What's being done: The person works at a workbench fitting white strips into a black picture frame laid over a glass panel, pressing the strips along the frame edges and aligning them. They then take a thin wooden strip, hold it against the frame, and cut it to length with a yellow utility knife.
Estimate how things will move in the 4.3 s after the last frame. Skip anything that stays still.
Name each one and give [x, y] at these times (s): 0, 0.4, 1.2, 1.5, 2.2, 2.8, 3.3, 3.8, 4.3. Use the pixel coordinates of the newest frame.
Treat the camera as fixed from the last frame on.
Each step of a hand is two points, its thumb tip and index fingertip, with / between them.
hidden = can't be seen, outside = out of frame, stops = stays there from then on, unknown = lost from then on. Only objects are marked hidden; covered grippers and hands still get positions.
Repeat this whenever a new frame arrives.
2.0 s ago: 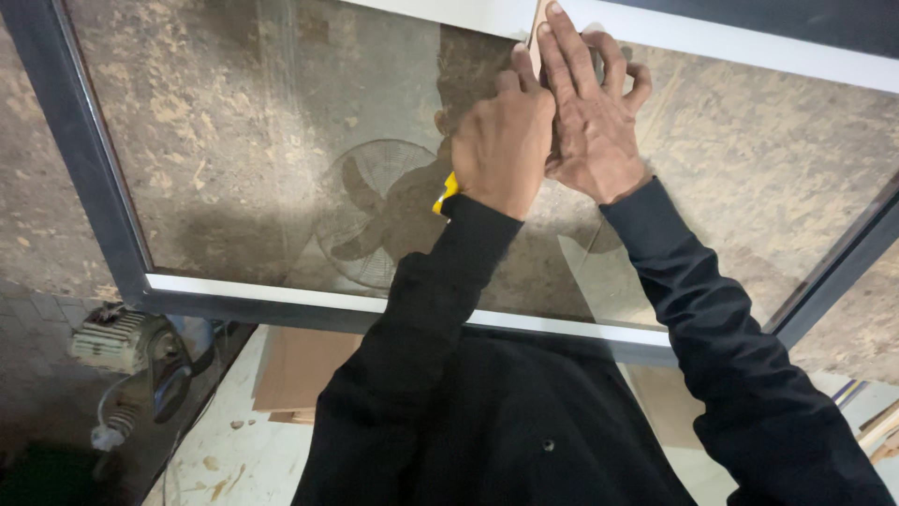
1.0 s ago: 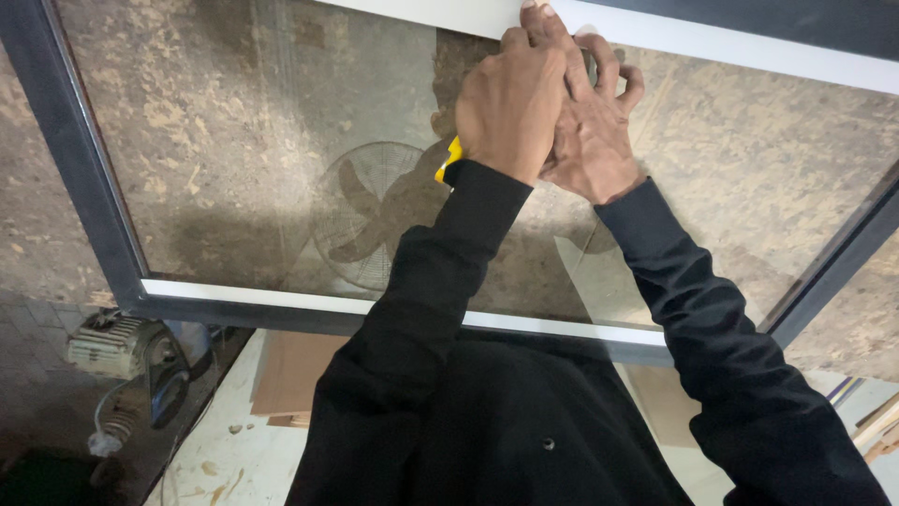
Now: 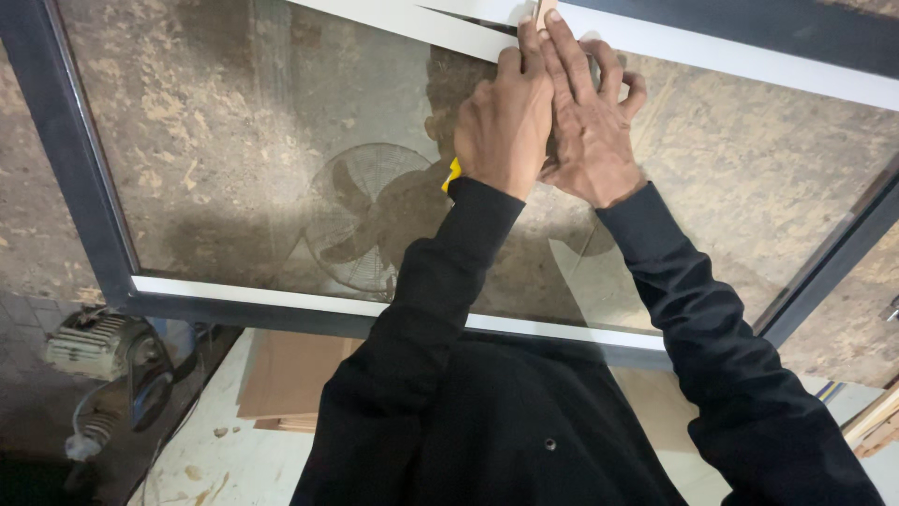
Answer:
yellow utility knife: [452, 173] [457, 172] [451, 194] [450, 169] [455, 158] [448, 167] [457, 167] [450, 190] [451, 169]
thin wooden strip: [544, 14] [545, 9] [537, 35] [545, 12] [542, 9] [545, 10] [545, 8] [535, 40] [543, 17]
left hand: [540, 79]/[522, 16] [549, 73]/[522, 14] [536, 105]/[522, 82] [540, 72]/[520, 10] [551, 54]/[531, 16] [533, 68]/[517, 7] [546, 68]/[524, 12] [540, 94]/[518, 64] [540, 70]/[519, 10]
right hand: [527, 175]/[544, 42] [525, 167]/[536, 46] [533, 148]/[539, 54] [529, 177]/[545, 41] [528, 166]/[529, 58] [523, 170]/[548, 38] [526, 165]/[534, 49] [528, 152]/[532, 50] [518, 168]/[545, 39]

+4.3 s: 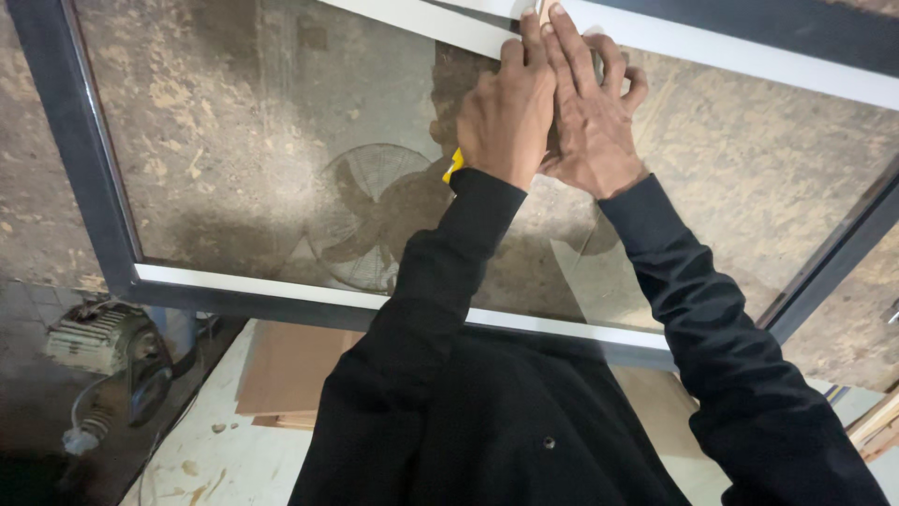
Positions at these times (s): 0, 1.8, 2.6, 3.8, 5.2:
yellow utility knife: [454, 164] [406, 189] hidden hidden hidden
thin wooden strip: [546, 14] [516, 110] hidden hidden hidden
white strip: [492, 6] [492, 6] [492, 6] outside outside
left hand: [543, 67]/[524, 7] [416, 184]/[389, 114] outside [472, 1]/outside outside
right hand: [521, 165]/[549, 36] [487, 159]/[545, 55] outside [550, 43]/[561, 2] [553, 36]/outside

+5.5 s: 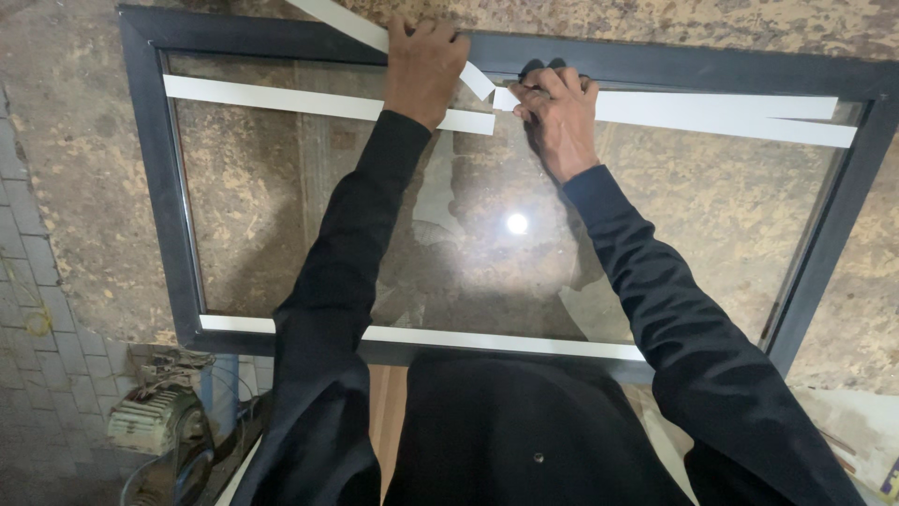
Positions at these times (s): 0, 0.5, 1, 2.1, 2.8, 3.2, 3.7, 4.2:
white strip: [329, 104] [329, 104] [329, 104] [330, 120] [309, 117] [286, 152] [285, 158] [289, 138]
white strip: [374, 35] outside outside stops
white strip: [671, 104] [671, 102] [673, 102] [690, 110] [687, 6] outside stops
white strip: [766, 131] [766, 131] [766, 131] [766, 131] [766, 131] [705, 144] [614, 150] [625, 130]
right hand: [515, 111]/[511, 85] [516, 112]/[509, 83] [516, 111]/[514, 73] [609, 98]/[613, 89] unknown

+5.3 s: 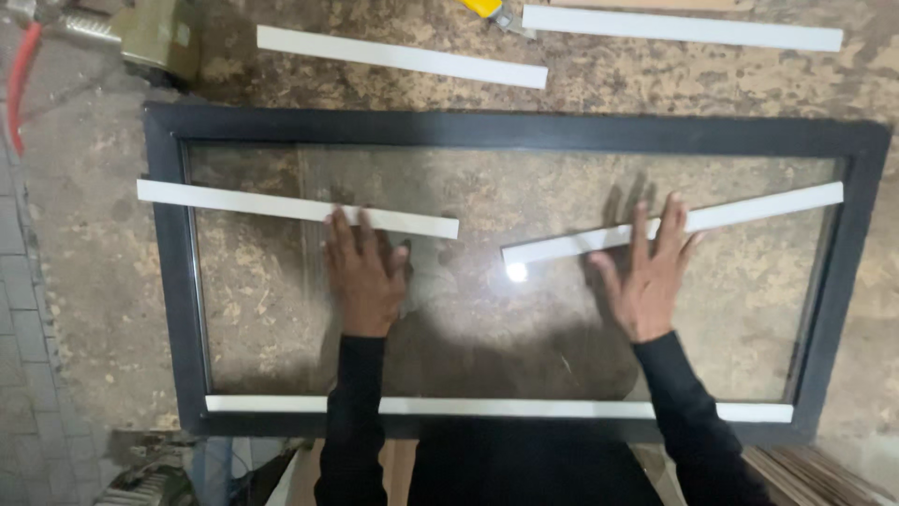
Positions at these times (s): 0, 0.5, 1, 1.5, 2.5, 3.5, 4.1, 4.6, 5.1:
white strip: [298, 209] [319, 147] [308, 149] [314, 149] [323, 139] [334, 135] [327, 122] stops
white strip: [674, 225] [670, 175] [654, 162] [663, 158] [659, 151] [672, 155] stops
left hand: [403, 247]/[359, 210] [442, 179]/[408, 147] [435, 180]/[403, 148] [433, 182]/[403, 149] [451, 171]/[421, 134] [455, 169]/[430, 129] [860, 394]/[868, 342] outside outside
right hand: [597, 255]/[650, 206] [607, 184]/[684, 161] [700, 160]/[775, 164] [702, 157]/[806, 144] [609, 198]/[625, 178] [512, 215]/[539, 163] outside outside outside

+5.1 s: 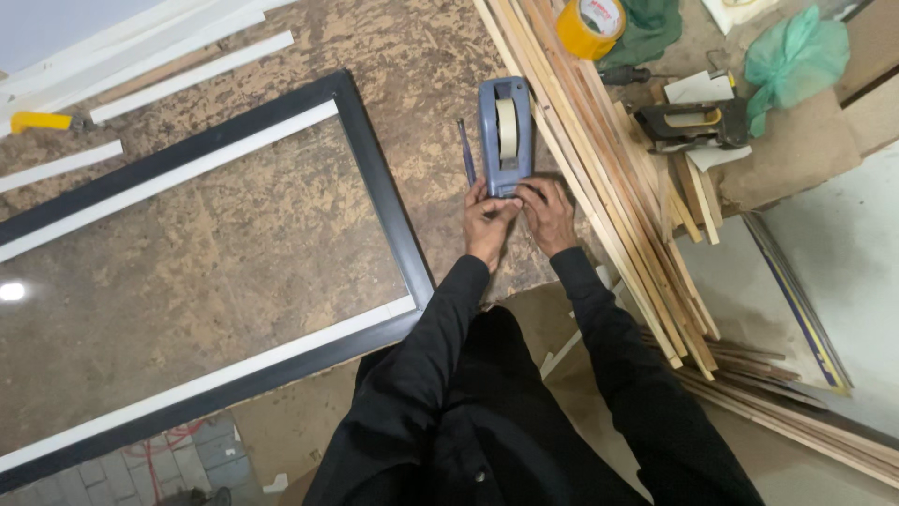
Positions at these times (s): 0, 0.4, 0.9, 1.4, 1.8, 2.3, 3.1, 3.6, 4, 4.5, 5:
left hand: [518, 201]/[516, 201] [508, 202]/[505, 202] [510, 194]/[504, 192] [490, 190]/[483, 179] [517, 179]/[478, 152] [509, 204]/[481, 178] [241, 287]/[201, 263] [137, 216]/[78, 179] [170, 216]/[101, 175] [171, 217]/[92, 173] [140, 201]/[122, 170]
right hand: [523, 203]/[520, 188] [525, 201]/[520, 190] [526, 196]/[520, 187] [521, 196]/[522, 186] [517, 196]/[533, 174] [524, 202]/[520, 190] [329, 272]/[322, 242] [160, 236]/[168, 202] [166, 229]/[186, 202] [161, 221]/[194, 203] [153, 225]/[183, 206]

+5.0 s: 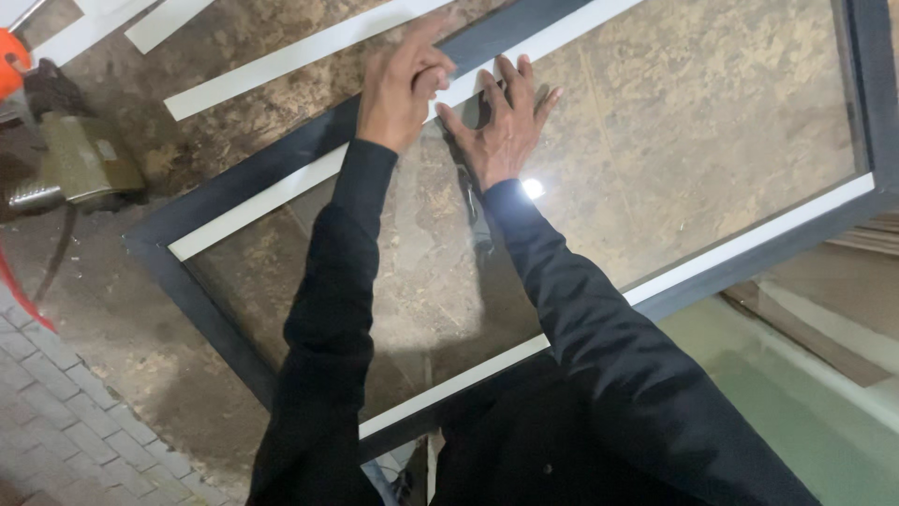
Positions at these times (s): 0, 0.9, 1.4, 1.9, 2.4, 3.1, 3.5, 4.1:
left hand: [434, 73]/[442, 15] [450, 86]/[467, 32] [450, 87]/[442, 35] [461, 77]/[465, 35] [453, 133]/[459, 59] [462, 145]/[460, 64] [453, 139]/[447, 55] [444, 140]/[461, 58]

